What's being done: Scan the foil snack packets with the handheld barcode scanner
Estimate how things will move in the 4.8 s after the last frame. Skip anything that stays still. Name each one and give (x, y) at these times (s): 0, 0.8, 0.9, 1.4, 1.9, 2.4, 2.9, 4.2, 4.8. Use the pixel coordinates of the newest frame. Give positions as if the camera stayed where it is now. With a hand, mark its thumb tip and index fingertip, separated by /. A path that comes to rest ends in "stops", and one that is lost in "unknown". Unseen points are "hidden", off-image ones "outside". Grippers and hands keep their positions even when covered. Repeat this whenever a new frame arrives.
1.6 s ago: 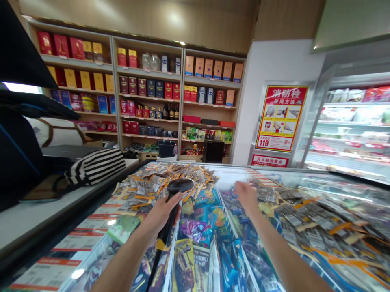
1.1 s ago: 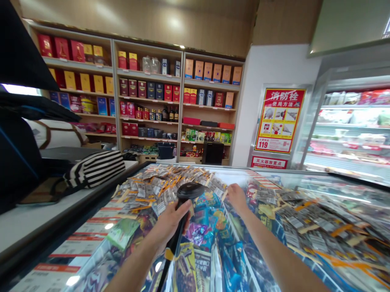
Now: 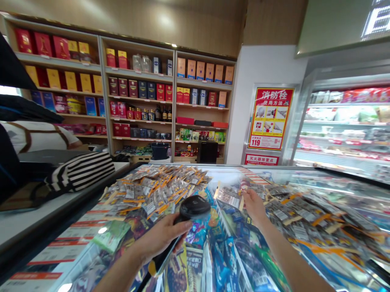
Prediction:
black and yellow barcode scanner: (185, 221) (175, 212) (172, 211) (158, 206) (174, 212) (183, 219) (182, 219) (167, 208) (159, 205)
foil snack packet: (229, 197) (246, 193) (256, 194) (258, 202) hidden hidden hidden hidden hidden
foil snack packet: hidden hidden hidden (190, 191) (215, 191) (228, 191) (230, 189) hidden hidden
left hand: (194, 223)/(188, 235) (184, 210)/(178, 222) (181, 207)/(174, 220) (169, 200)/(160, 215) (182, 209)/(176, 224) (190, 220)/(185, 235) (188, 224)/(184, 235) (174, 205)/(171, 219) (168, 201)/(165, 214)
right hand: (242, 193)/(241, 194) (258, 190)/(256, 190) (268, 190)/(267, 189) (199, 189)/(199, 197) (226, 190)/(225, 194) (241, 189)/(240, 193) (244, 189)/(243, 192) (268, 185)/(270, 180) (189, 194)/(190, 199)

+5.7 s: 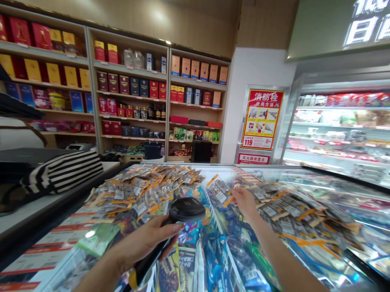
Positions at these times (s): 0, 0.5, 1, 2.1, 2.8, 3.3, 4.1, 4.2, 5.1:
black and yellow barcode scanner: (175, 223) (173, 223) (171, 221) (174, 225) (173, 222) (172, 224) (169, 214) (170, 212) (219, 209)
orange-edged foil snack packet: (220, 191) (221, 194) (225, 196) (227, 197) (228, 197) hidden hidden hidden hidden
left hand: (181, 224)/(175, 240) (180, 219)/(172, 236) (179, 221)/(173, 235) (181, 231)/(173, 243) (181, 226)/(173, 239) (176, 229)/(175, 242) (174, 211)/(175, 223) (179, 208)/(178, 221) (152, 197)/(148, 199)

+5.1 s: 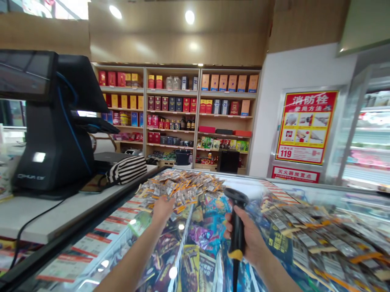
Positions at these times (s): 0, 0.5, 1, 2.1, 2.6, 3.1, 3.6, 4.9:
black and yellow barcode scanner: (238, 217) (234, 223) (238, 226) (372, 241) (337, 236) (283, 233) (267, 240) (323, 229)
orange-edged foil snack packet: (166, 193) (180, 197) (192, 202) (231, 211) (246, 214) (246, 214) hidden hidden
orange-edged foil snack packet: hidden hidden hidden hidden hidden (206, 213) (211, 210) (267, 217)
left hand: (180, 196)/(177, 198) (182, 200)/(179, 201) (190, 208)/(191, 202) (234, 211)/(231, 208) (190, 198)/(184, 193) (194, 200)/(191, 200) (204, 193)/(204, 194) (215, 206)/(212, 201)
right hand: (235, 207)/(230, 208) (233, 213)/(223, 217) (236, 211)/(224, 218) (370, 229)/(353, 225) (333, 225)/(320, 223) (279, 216)/(267, 220) (259, 218)/(249, 227) (316, 216)/(308, 220)

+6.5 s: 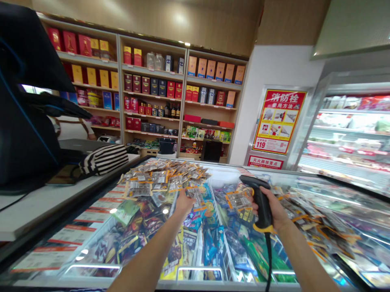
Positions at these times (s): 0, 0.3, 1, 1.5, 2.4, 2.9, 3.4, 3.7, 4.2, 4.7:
black and yellow barcode scanner: (261, 200) (287, 204) (255, 204) (235, 208) (225, 211) (230, 209) (274, 200) (284, 204) (259, 202) (233, 201)
orange-edged foil snack packet: hidden hidden (177, 185) (177, 195) (190, 198) (203, 198) (217, 198) (226, 198) hidden hidden
orange-edged foil snack packet: hidden hidden hidden hidden hidden hidden hidden hidden (141, 190) (127, 196)
right hand: (259, 189)/(253, 193) (285, 196)/(278, 196) (253, 194)/(248, 198) (233, 195)/(227, 201) (223, 196)/(216, 204) (228, 193)/(220, 199) (272, 191)/(267, 194) (282, 194)/(277, 198) (258, 191)/(252, 194) (232, 190)/(225, 194)

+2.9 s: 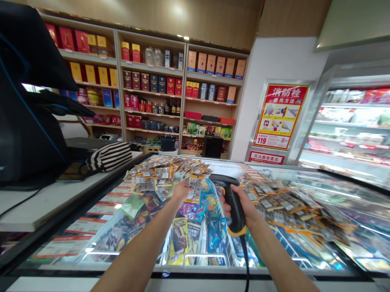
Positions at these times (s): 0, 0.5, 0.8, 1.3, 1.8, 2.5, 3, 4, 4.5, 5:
black and yellow barcode scanner: (232, 200) (275, 192) (284, 196) (260, 194) (235, 194) (224, 200) (246, 194) (265, 196) (248, 194) (224, 202)
orange-edged foil snack packet: (206, 192) (219, 192) (228, 192) hidden hidden hidden hidden hidden hidden hidden
orange-edged foil snack packet: hidden hidden hidden (146, 185) (134, 190) (187, 189) (193, 192) (229, 198) (229, 198) hidden
orange-edged foil snack packet: hidden hidden hidden hidden hidden hidden hidden hidden (169, 189) (182, 187)
right hand: (231, 186)/(223, 192) (273, 184)/(268, 187) (282, 187)/(278, 191) (259, 184)/(253, 187) (234, 184)/(227, 187) (223, 186)/(216, 193) (245, 183)/(238, 188) (265, 187)/(259, 190) (246, 184)/(240, 188) (223, 188)/(216, 194)

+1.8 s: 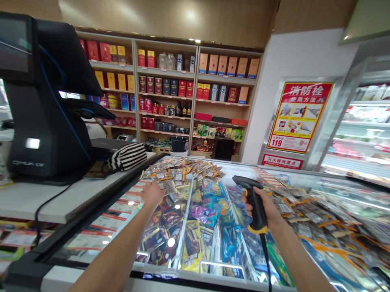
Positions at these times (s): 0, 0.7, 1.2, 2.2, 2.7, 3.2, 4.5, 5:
black and yellow barcode scanner: (254, 200) (243, 206) (267, 202) (289, 205) (269, 202) (243, 208) (247, 208) (282, 198)
orange-edged foil snack packet: (150, 190) (201, 192) (207, 195) (246, 204) (246, 204) hidden hidden hidden
orange-edged foil snack packet: hidden hidden hidden hidden (182, 190) (196, 189) (201, 189) (225, 194)
left hand: (164, 187)/(158, 183) (198, 191)/(197, 191) (204, 193)/(202, 193) (200, 191)/(195, 184) (188, 195)/(184, 193) (196, 189)/(194, 189) (202, 188)/(200, 187) unknown
right hand: (252, 189)/(245, 193) (241, 191)/(234, 198) (265, 189)/(257, 194) (288, 195)/(281, 197) (267, 190)/(260, 194) (241, 193)/(234, 199) (246, 191)/(234, 196) (280, 189)/(273, 193)

